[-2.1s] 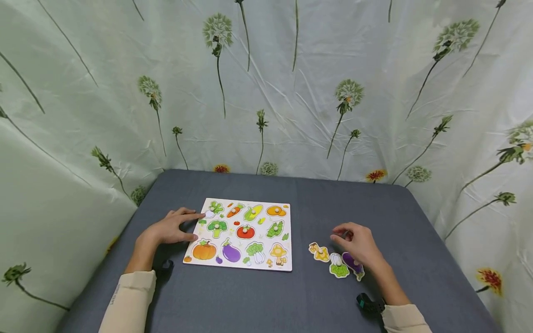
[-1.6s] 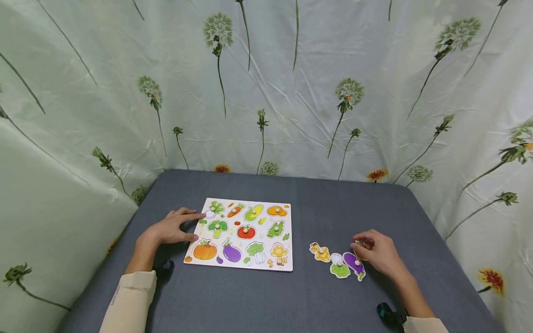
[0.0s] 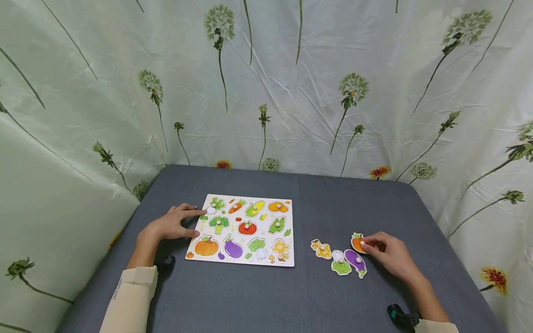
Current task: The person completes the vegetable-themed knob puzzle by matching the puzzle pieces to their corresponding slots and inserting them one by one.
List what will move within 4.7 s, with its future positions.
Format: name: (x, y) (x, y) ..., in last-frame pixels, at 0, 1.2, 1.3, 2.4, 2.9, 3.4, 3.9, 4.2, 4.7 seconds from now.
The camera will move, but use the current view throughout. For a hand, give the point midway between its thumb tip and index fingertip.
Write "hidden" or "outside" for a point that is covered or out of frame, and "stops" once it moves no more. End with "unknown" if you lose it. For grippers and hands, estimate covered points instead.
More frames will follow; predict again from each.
orange pumpkin puzzle piece: (360, 243) (284, 224) (281, 225) (240, 232) (225, 239) (213, 243) (204, 245) stops
right hand: (361, 246) (285, 227) (280, 228) (238, 235) (222, 240) (210, 244) (200, 247) stops

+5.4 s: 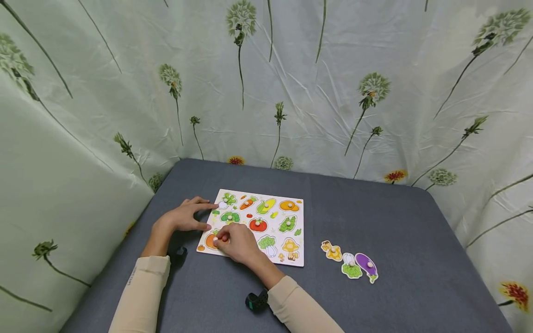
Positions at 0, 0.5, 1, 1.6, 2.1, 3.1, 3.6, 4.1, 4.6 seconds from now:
right hand: (212, 242) (224, 238) (247, 232) (285, 230) (323, 237) (361, 259) (366, 265) (367, 268) (366, 259)

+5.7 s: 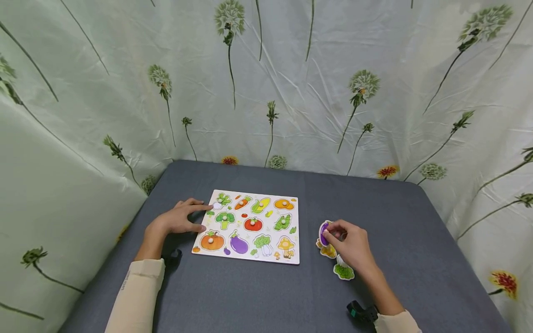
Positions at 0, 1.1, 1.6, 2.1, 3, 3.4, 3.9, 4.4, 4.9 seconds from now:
purple eggplant puzzle piece: (326, 233) (279, 232) (266, 234) (253, 239) (238, 242) stops
right hand: (325, 235) (275, 232) (262, 234) (248, 239) (232, 243) (229, 244) (231, 245) (234, 244) (261, 235)

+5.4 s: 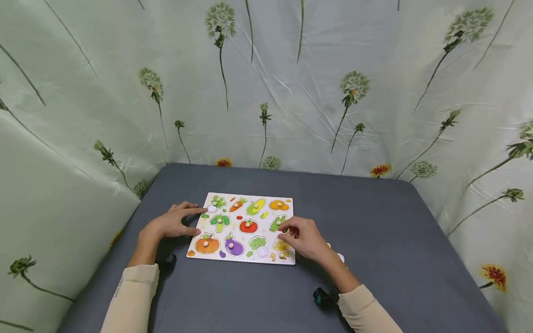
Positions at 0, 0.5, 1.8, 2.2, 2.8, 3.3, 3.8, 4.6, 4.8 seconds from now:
green and white cabbage puzzle piece: (341, 259) (341, 259) (340, 268) (339, 268) (333, 258) (323, 248) (314, 241) (294, 235) (289, 234)
right hand: (277, 236) (309, 239) (337, 267) (336, 268) (333, 261) (323, 252) (312, 245) (293, 240) (288, 239)

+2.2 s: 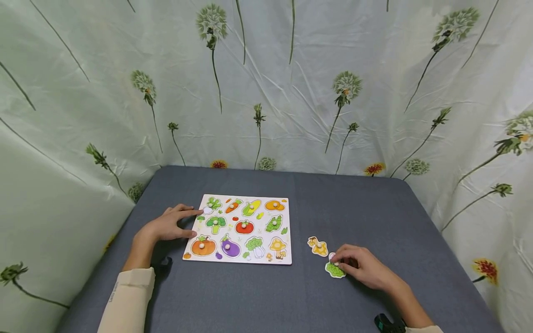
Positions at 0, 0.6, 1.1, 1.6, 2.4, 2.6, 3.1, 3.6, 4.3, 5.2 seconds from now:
green and white cabbage puzzle piece: (335, 266) (329, 256) (319, 247) (309, 240) (290, 235) (285, 234) (277, 233) (266, 236) (254, 245) (254, 246)
right hand: (332, 266) (328, 259) (319, 251) (308, 245) (289, 240) (284, 239) (275, 238) (263, 241) (251, 250) (252, 251)

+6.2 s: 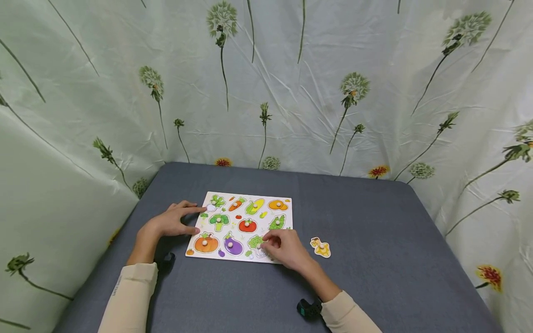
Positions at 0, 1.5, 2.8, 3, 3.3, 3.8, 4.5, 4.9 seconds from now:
yellow mushroom puzzle piece: (321, 247) (320, 247) (321, 243) (320, 239) (316, 235) (307, 234) (296, 236) (288, 240)
right hand: (259, 247) (314, 244) (319, 244) (318, 241) (315, 238) (306, 237) (293, 239) (286, 243)

